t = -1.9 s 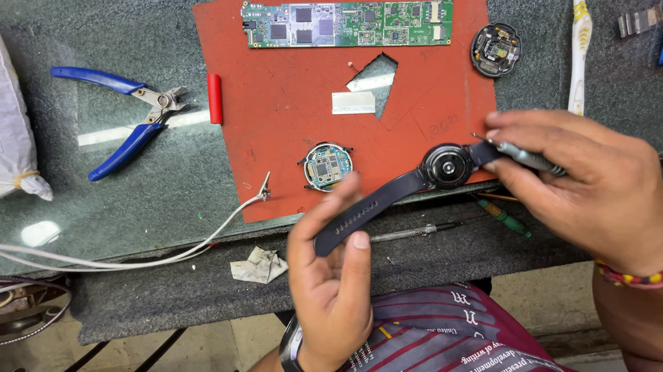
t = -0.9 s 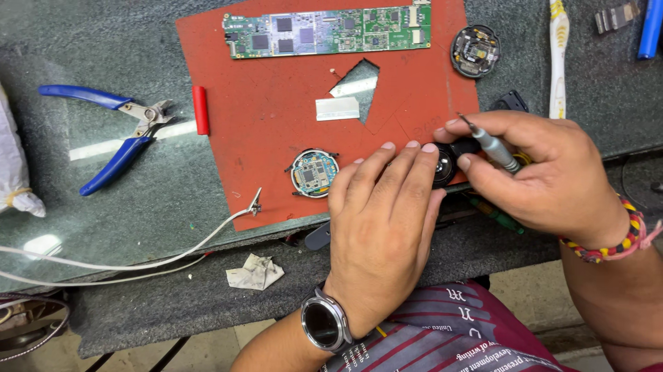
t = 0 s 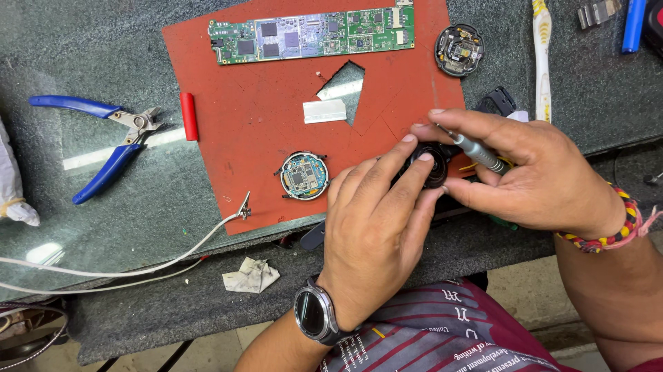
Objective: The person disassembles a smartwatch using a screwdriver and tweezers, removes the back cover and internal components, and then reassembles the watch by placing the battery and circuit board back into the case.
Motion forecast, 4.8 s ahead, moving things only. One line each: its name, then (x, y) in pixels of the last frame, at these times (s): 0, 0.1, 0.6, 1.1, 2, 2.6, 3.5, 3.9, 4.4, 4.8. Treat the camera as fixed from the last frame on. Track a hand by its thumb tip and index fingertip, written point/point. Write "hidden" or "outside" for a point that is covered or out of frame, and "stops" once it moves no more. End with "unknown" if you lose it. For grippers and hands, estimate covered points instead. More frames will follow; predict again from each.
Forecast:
black smartwatch with strap: (429, 166) (429, 166) (425, 165) (424, 165) (422, 169) (416, 172) (413, 175) (420, 165) (420, 165) (427, 161)
silver precision screwdriver: (477, 151) (479, 151) (510, 138) (512, 122) (511, 150) (451, 190) (455, 196) (529, 191) (551, 162) (514, 179)
round black watch back cover: (429, 164) (427, 163) (422, 156) (421, 155) (419, 153) (415, 154) (412, 154) (378, 166) (223, 125) (216, 143)
white cable with metal clip: (124, 274) (124, 274) (124, 274) (124, 274) (124, 274) (124, 274) (124, 274) (124, 274) (88, 336) (99, 285)
left hand: (434, 197)/(428, 156) (431, 199)/(426, 160) (416, 184)/(408, 152) (407, 178)/(402, 145) (399, 176)/(397, 149) (398, 178)/(392, 148) (394, 176)/(389, 151) (350, 191)/(343, 165) (215, 142)/(194, 123) (420, 204)/(413, 173)
right hand: (456, 188)/(435, 113) (456, 191)/(440, 113) (480, 170)/(481, 107) (533, 130)/(510, 109) (453, 165)/(465, 124) (421, 181)/(430, 151) (430, 173)/(424, 134) (484, 161)/(497, 129) (534, 180)/(523, 136) (469, 193)/(473, 163)

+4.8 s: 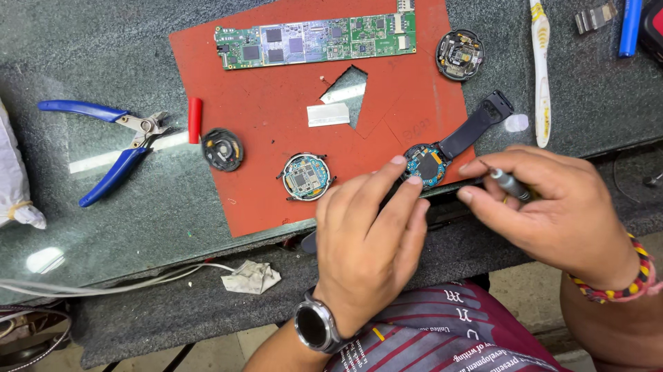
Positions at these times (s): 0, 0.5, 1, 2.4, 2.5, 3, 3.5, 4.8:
silver precision screwdriver: (508, 183) (482, 174) (491, 173) (464, 169) (464, 163) (464, 160) (479, 165) (465, 176)
left hand: (418, 208)/(411, 177) (412, 201)/(399, 164) (411, 201)/(396, 167) (412, 200)/(394, 163) (412, 200)/(396, 164) stops
right hand: (465, 197)/(468, 168) (443, 189)/(446, 164) (457, 182)/(458, 162) (455, 188)/(444, 163) (451, 189)/(445, 163) (454, 185)/(447, 168) (456, 197)/(442, 166) (452, 196)/(442, 173)

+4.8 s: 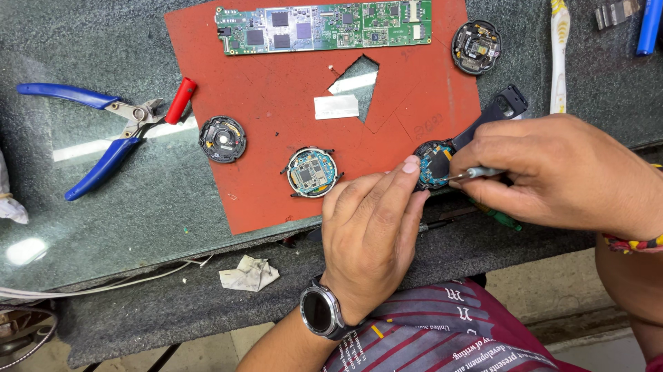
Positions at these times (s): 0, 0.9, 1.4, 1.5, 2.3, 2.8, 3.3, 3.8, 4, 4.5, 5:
silver precision screwdriver: (481, 173) (477, 163) (478, 159) (472, 163) (469, 171) (458, 164) (449, 173) (452, 186) (469, 162) (452, 170) (456, 184)
left hand: (423, 196)/(411, 162) (423, 198)/(413, 162) (423, 195)/(412, 160) (422, 194)/(411, 160) (422, 198)/(416, 177) (423, 199)/(420, 180) unknown
right hand: (465, 193)/(456, 169) (469, 191)/(460, 163) (468, 174)/(467, 149) (461, 176)/(465, 148) (454, 177)/(461, 146) (468, 160)/(430, 138) (477, 164)/(433, 141) (479, 173)/(445, 149) (464, 176)/(438, 140) (450, 195)/(430, 147) (456, 204)/(446, 154)

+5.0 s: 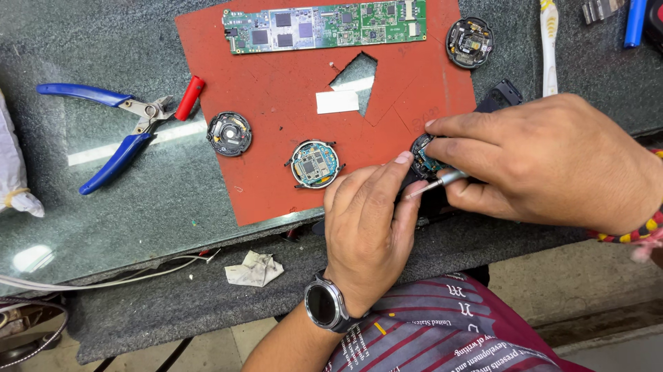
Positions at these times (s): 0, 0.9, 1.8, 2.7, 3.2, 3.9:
silver precision screwdriver: (452, 178) (468, 208) (505, 176) (524, 184) (512, 147) (526, 155)
blue circuit board with black shield: (428, 156) (435, 154) (453, 140) (438, 153) (434, 157) (400, 121)
left hand: (420, 188)/(406, 155) (421, 188)/(409, 162) (422, 189)/(411, 162) (442, 174)/(432, 133) (445, 179)/(435, 145) (394, 145)/(400, 122)
right hand: (452, 197)/(441, 149) (445, 181)/(457, 164) (459, 148)/(475, 134) (476, 167)/(491, 136) (461, 155)/(470, 114) (471, 154)/(476, 118)

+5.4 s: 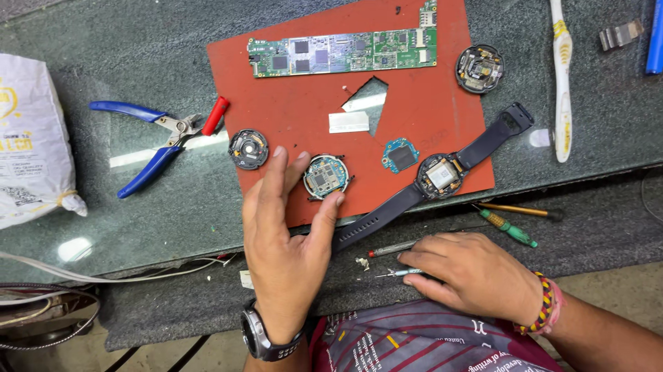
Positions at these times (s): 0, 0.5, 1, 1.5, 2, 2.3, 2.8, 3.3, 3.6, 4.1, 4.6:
silver precision screwdriver: (412, 272) (404, 273) (398, 272) (413, 265) stops
round silver-rimmed watch case: (325, 177) (324, 179) (310, 184) (322, 195) (316, 195) stops
blue circuit board with silver chips: (325, 176) (324, 179) (309, 185) (321, 196) (313, 195) (313, 195) (310, 194) (308, 195) (307, 196) (309, 191) (311, 193)
left hand: (335, 199)/(278, 146) (353, 192)/(285, 139) (330, 215)/(278, 148) (319, 219)/(282, 151) (292, 221)/(273, 151) (289, 217)/(271, 149) (295, 209)/(263, 147) (305, 211)/(265, 151) (303, 210)/(275, 150) (309, 212)/(275, 152) (317, 213)/(272, 151)
right hand: (411, 285)/(408, 263) (410, 278)/(410, 263) (404, 279)/(403, 264) (378, 205)/(376, 192) (350, 209)/(345, 198) (359, 199)/(335, 194) (340, 204)/(342, 196) (336, 209)/(320, 206) (339, 208)/(337, 203) (350, 199)/(346, 186) (348, 194)/(342, 182)

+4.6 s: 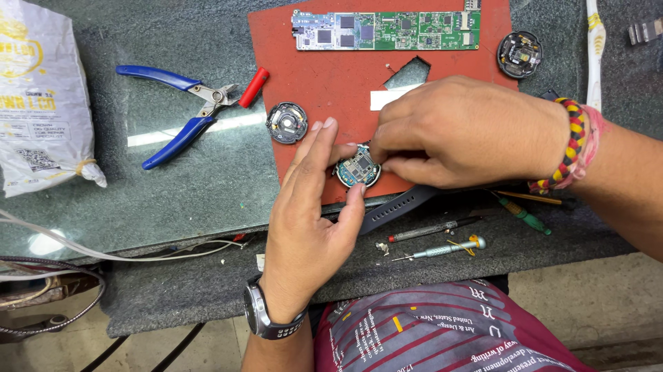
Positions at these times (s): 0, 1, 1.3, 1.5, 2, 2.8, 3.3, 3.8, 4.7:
blue circuit board with silver chips: (358, 166) (356, 168) (357, 168) (356, 169) (355, 165) (349, 168) (355, 167) (356, 165) (362, 104)
small white rectangular strip: (386, 98) (381, 92) (379, 89) (378, 88) (388, 92) (388, 92) (388, 92) (388, 92) hidden
left hand: (361, 188)/(327, 118) (350, 184)/(327, 112) (349, 185)/(326, 114) (349, 185)/(320, 112) (349, 185)/(318, 111) (345, 188)/(319, 111) (339, 187)/(309, 114) (341, 185)/(306, 119) (345, 185)/(302, 121)
right hand: (396, 170)/(388, 158) (390, 170)/(378, 158) (385, 171)/(375, 161) (380, 167)/(383, 160) (386, 188)/(380, 174) (381, 194)/(379, 170) (358, 196)/(358, 162) (359, 192)/(357, 147) (371, 88)/(377, 70)

